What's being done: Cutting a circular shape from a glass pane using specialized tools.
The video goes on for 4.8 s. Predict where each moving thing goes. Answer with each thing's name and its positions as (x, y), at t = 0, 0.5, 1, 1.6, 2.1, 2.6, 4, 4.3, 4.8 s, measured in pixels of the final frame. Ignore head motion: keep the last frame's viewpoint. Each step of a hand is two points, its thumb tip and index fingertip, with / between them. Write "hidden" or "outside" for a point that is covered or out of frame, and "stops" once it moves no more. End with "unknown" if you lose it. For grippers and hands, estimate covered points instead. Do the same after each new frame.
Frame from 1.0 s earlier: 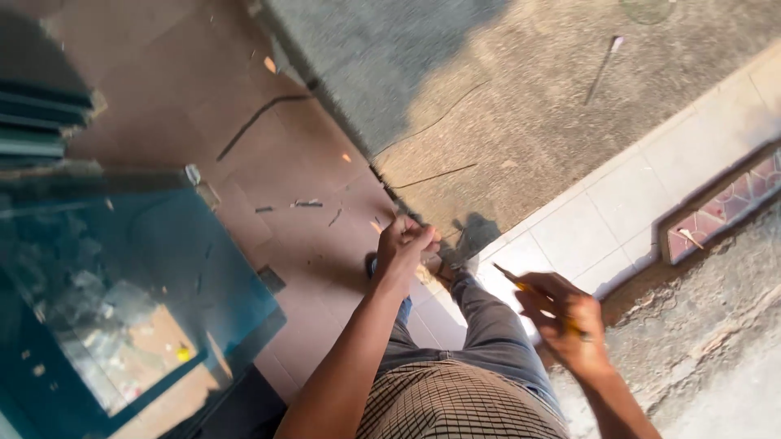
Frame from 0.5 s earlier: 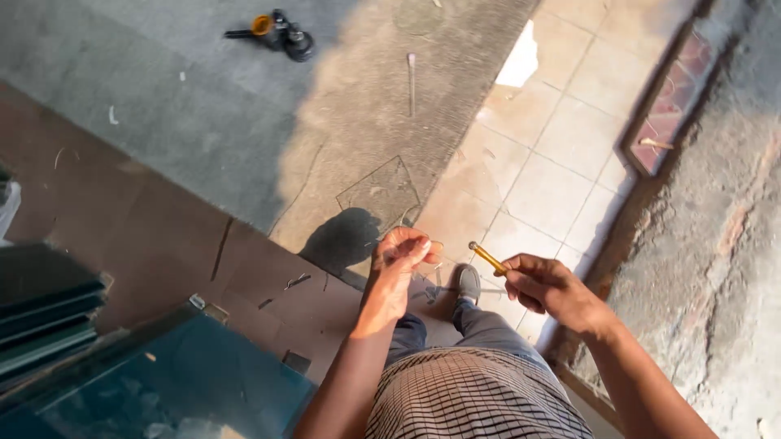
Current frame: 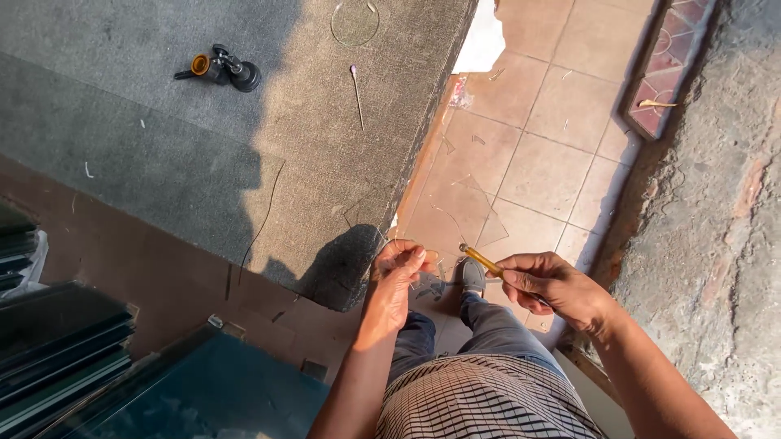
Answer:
yellow-handled glass cutter: (500, 272) (537, 230) (471, 211) (380, 260) (358, 290) (348, 302) (422, 287) (446, 285) (487, 252)
clear glass piece with circular cut: (449, 222) (460, 225) (423, 254) (308, 284) (301, 282) (296, 283) (313, 254) (359, 240) (401, 235)
left hand: (427, 248)/(420, 247) (443, 237)/(437, 233) (409, 259)/(408, 252) (316, 288)/(315, 299) (318, 286)/(320, 294) (315, 282)/(315, 295) (367, 274)/(363, 268) (389, 260)/(385, 257) (408, 248)/(402, 244)
right hand: (506, 273)/(496, 279) (524, 232)/(516, 240) (450, 228)/(462, 236) (358, 265)/(359, 261) (333, 293)/(338, 289) (332, 299)/(331, 296) (425, 296)/(419, 298) (450, 287)/(445, 291) (481, 255)/(478, 262)

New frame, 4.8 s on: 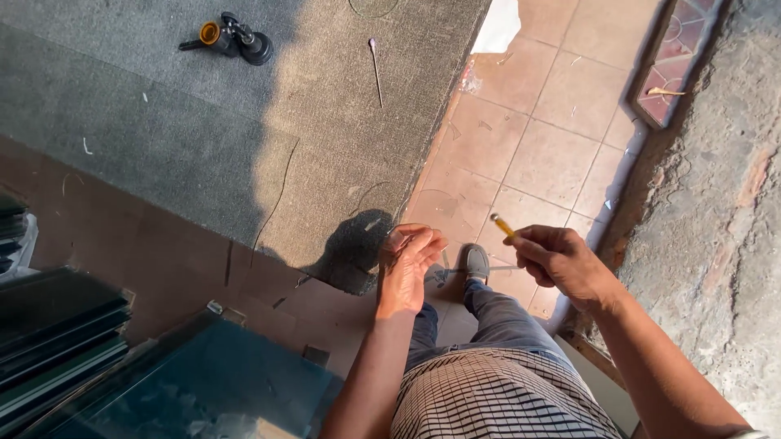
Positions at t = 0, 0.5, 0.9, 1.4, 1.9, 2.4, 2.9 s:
yellow-handled glass cutter: (517, 239) (522, 230) (537, 233) (560, 212) (541, 197) (432, 16) (341, 14)
clear glass piece with circular cut: (430, 219) (462, 227) (463, 201) (482, 183) (495, 191) (382, 24) outside
left hand: (434, 234)/(427, 230) (459, 239)/(456, 227) (460, 203)/(455, 202) (481, 185)/(475, 186) (482, 192)/(477, 192) (185, 255)/(174, 259) (178, 219)/(185, 227)
right hand: (512, 242)/(507, 250) (491, 232)/(500, 245) (543, 236)/(541, 243) (566, 212)/(565, 219) (515, 185)/(510, 193) (409, 10)/(414, 11) (337, 12)/(338, 8)

